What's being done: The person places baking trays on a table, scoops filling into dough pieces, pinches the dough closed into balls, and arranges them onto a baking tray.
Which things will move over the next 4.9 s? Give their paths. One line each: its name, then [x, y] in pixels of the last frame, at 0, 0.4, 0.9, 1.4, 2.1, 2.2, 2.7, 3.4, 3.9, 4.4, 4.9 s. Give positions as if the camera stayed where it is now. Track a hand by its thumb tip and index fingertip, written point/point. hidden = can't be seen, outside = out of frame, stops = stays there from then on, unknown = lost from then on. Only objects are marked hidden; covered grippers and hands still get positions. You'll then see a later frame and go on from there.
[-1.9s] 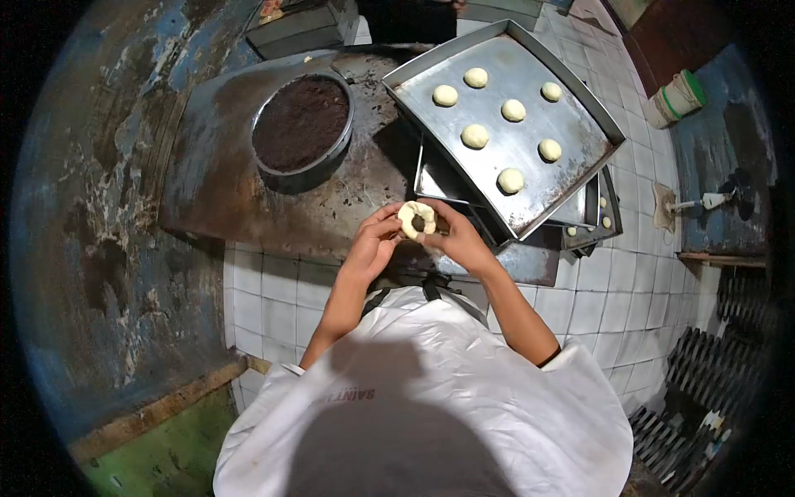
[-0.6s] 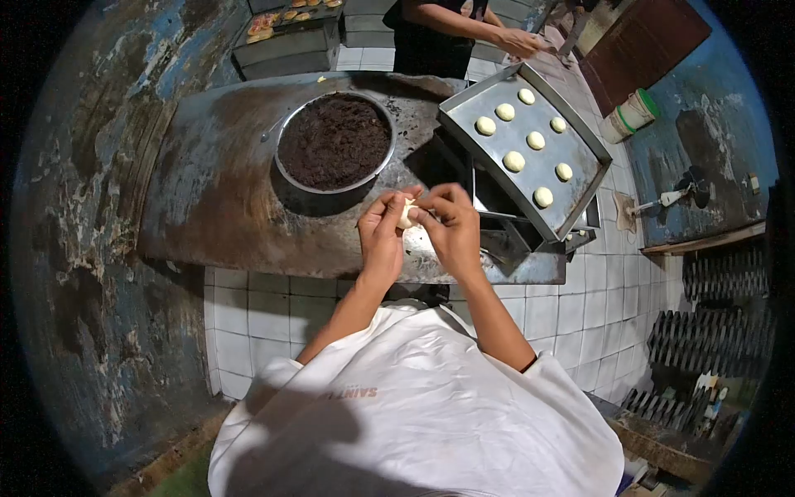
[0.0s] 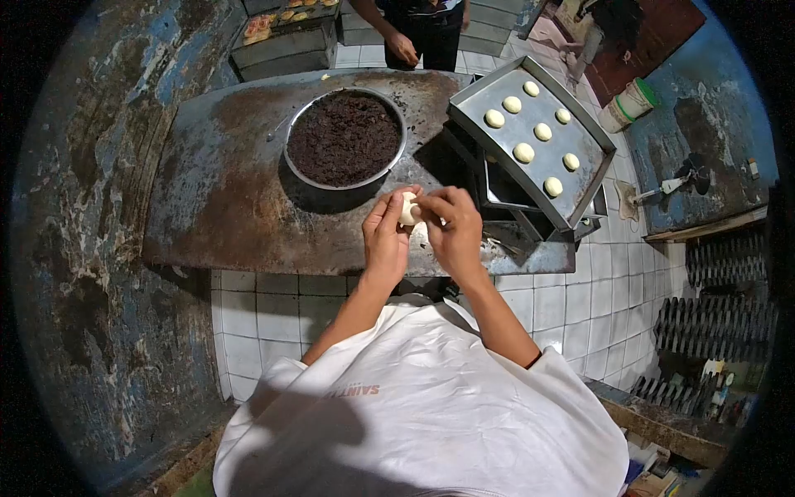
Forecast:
pale dough ball: [409, 209] [421, 211] hidden hidden hidden [594, 142] [594, 142] hidden hidden hidden hidden
pale dough ball: hidden hidden hidden hidden hidden hidden [547, 168] [547, 180] [495, 212] [389, 227] [323, 226]
metal spoon: [502, 246] [502, 246] [502, 246] [502, 246] [502, 246] [502, 246] [502, 246] [502, 246] [493, 242] [484, 237] [347, 169]
left hand: [394, 195]/[406, 190] [414, 187]/[424, 192] [495, 172]/[505, 188] [479, 177]/[486, 175] [429, 219]/[432, 213] [410, 235]/[411, 228] [419, 220]/[421, 216] [536, 180]/[534, 179] [475, 195]/[485, 193] [374, 209]/[379, 207] [304, 219]/[309, 214]
right hand: [424, 216]/[423, 195] [431, 210]/[436, 189] [496, 190]/[494, 179] [585, 146]/[589, 132] [586, 127]/[592, 122] [609, 130]/[612, 126] [552, 172]/[555, 169] [569, 169]/[549, 171] [518, 196]/[488, 209] [493, 242]/[496, 237] [357, 166]/[358, 167]

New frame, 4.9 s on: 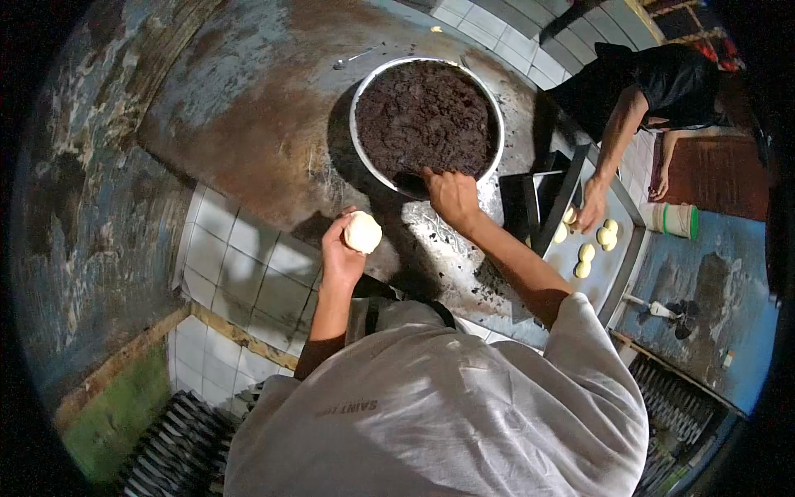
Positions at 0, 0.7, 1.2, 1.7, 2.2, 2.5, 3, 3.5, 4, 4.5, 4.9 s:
pale dough ball: [363, 232] [458, 246] [515, 305] [524, 324] [528, 319] [521, 319] [512, 345] [496, 325] [475, 311] [495, 337] [520, 320]
metal spoon: [420, 178] [472, 261] [531, 326] [507, 313] hidden hidden hidden [508, 320] stops
left hand: [344, 215]/[353, 208] [453, 232]/[468, 228] [528, 296]/[541, 297] [535, 326]/[549, 318] [540, 346]/[544, 321] [526, 349]/[534, 321] [530, 375]/[553, 365] [505, 344]/[515, 336] [471, 324]/[485, 310] [510, 357]/[524, 359] [540, 318]/[541, 324]
right hand: [433, 182]/[431, 180] [479, 274]/[482, 275] [546, 340]/[541, 339] [519, 323]/[518, 319] [535, 351]/[562, 325] [547, 350]/[546, 339] [531, 362]/[547, 340] [499, 361]/[519, 348] [478, 358]/[496, 341] [509, 353]/[515, 350] [535, 353]/[547, 338]

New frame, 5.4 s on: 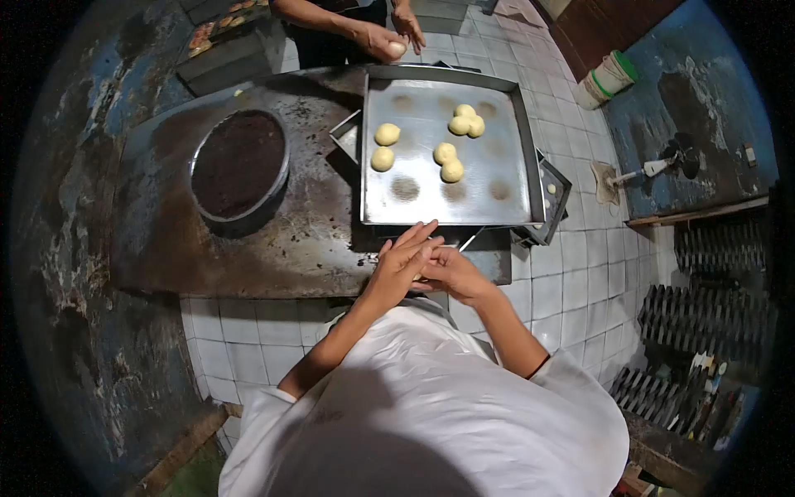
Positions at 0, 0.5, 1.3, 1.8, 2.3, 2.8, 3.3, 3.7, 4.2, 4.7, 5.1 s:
pale dough ball: [429, 211] [502, 187] stops
pale dough ball: [452, 170] [452, 170] [454, 171] [445, 216] [333, 261] [245, 265] [225, 248] [288, 231] [370, 253] [350, 260] [286, 267]
metal spoon: [419, 273] [419, 273] [419, 273] [407, 268] [395, 263] [324, 235] [253, 205] [330, 239] hidden hidden hidden
left hand: [429, 251]/[438, 240] [310, 261]/[316, 254] [328, 253]/[332, 247] [445, 213]/[440, 206] [306, 251]/[324, 242] [227, 256]/[237, 253] [209, 245]/[217, 240] [267, 223]/[279, 213] [326, 239]/[360, 230] [354, 278]/[343, 248] [264, 252]/[269, 236]
right hand: [419, 266]/[409, 256] [511, 170]/[512, 169] [468, 186]/[462, 170] [463, 199]/[453, 205] [397, 274]/[402, 262] [282, 208]/[277, 203] [251, 194]/[253, 190] [326, 250]/[333, 248] [391, 244]/[387, 236] [372, 267]/[359, 242] [305, 283]/[299, 257]

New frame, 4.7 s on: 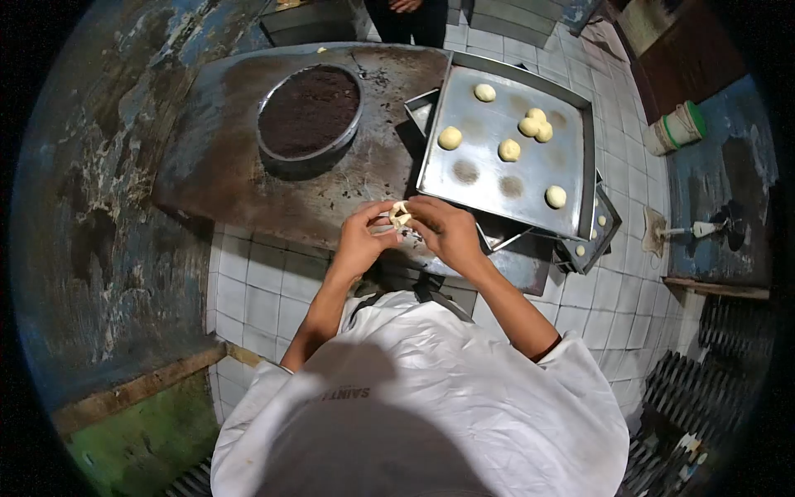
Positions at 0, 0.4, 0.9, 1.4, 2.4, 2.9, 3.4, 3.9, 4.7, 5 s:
pale dough ball: [399, 216] [348, 199] [327, 191] [312, 194] [387, 202] [465, 169] stops
pale dough ball: [509, 150] [509, 150] [509, 150] [509, 150] [509, 150] [509, 150] [509, 150] [514, 155] [413, 208] [328, 209]
metal spoon: hidden hidden hidden hidden hidden [454, 250] [454, 250] [454, 250] [443, 245] [439, 243]
left hand: [398, 235]/[394, 204] [320, 181]/[328, 169] [302, 179]/[318, 169] [281, 184]/[299, 168] [370, 172]/[392, 183] [387, 195]/[399, 190] [334, 246]/[338, 240] [431, 196]/[435, 193] [382, 183]/[409, 186] [311, 186]/[317, 186]
right hand: [418, 229]/[412, 201] [351, 220]/[352, 194] [306, 207]/[314, 183] [301, 195]/[312, 177] [383, 199]/[390, 191] [472, 180]/[468, 154] [446, 154]/[444, 137] [518, 152]/[516, 155] [453, 215]/[438, 222] [447, 262]/[449, 246]

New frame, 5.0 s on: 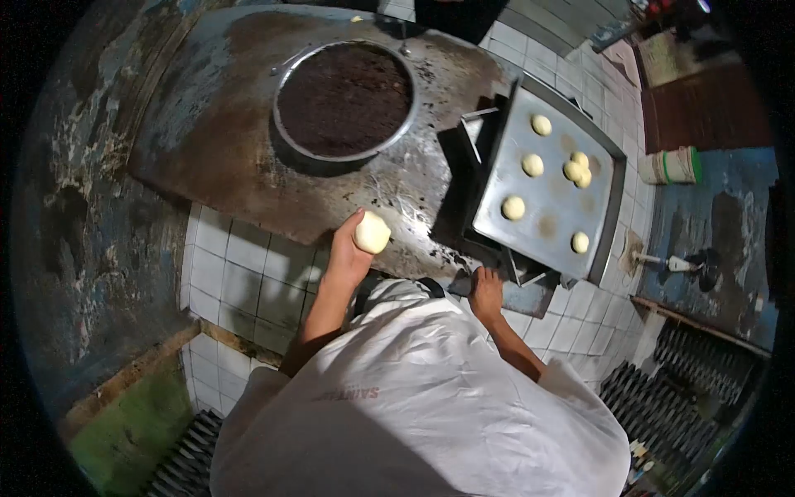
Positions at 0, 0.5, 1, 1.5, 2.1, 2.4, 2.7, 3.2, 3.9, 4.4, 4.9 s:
pale dough ball: [371, 232] [316, 206] [347, 192] [453, 239] [474, 263] [466, 255] [446, 251] [409, 236] [399, 242] [422, 236] [483, 280]
metal spoon: [467, 267] [353, 145] [361, 177] [473, 272] hidden hidden hidden [489, 280] stops
left hand: [362, 210]/[368, 209] [280, 189]/[300, 185] [317, 176]/[330, 168] [435, 218]/[464, 221] [479, 285]/[481, 255] [474, 277]/[474, 250] [457, 273]/[459, 250] [401, 250]/[404, 236] [378, 257]/[393, 246] [415, 239]/[424, 244] [531, 287]/[535, 288]
right hand: [474, 288]/[477, 274] [365, 148]/[363, 143] [378, 191]/[381, 191] [482, 282]/[480, 284] [501, 299]/[512, 266] [498, 287]/[500, 269] [469, 281]/[473, 262] [413, 287]/[424, 266] [392, 286]/[400, 266] [422, 281]/[431, 261] [504, 292]/[493, 274]

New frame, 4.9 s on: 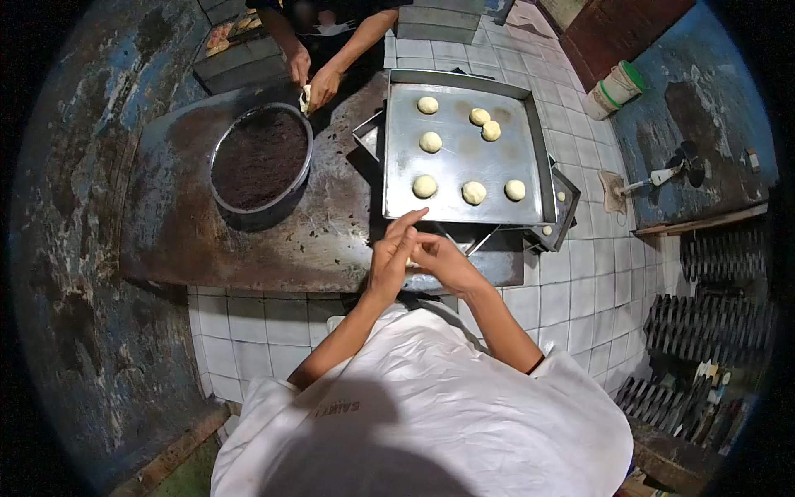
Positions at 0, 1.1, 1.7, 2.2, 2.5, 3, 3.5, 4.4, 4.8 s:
pale dough ball: [411, 260] [467, 143] stops
pale dough ball: [491, 130] [491, 131] [487, 182] [392, 239] [312, 247] [256, 243] [260, 227] [388, 254] [397, 262]
metal spoon: [441, 264] [441, 264] [441, 264] [428, 259] [420, 256] [257, 191] [257, 208] [428, 266] hidden
left hand: [415, 232]/[434, 237] [318, 299]/[322, 295] [493, 183]/[480, 161] [375, 224]/[392, 219] [285, 242]/[298, 238] [230, 244]/[241, 238] [230, 225]/[241, 216] [360, 245]/[386, 236] [373, 251]/[394, 244]
right hand: [407, 253]/[400, 244] [497, 136]/[501, 122] [506, 172]/[498, 177] [419, 232]/[412, 243] [436, 268]/[434, 252] [266, 188]/[264, 185] [266, 208]/[270, 206] [440, 272]/[441, 275] [418, 246]/[398, 240]

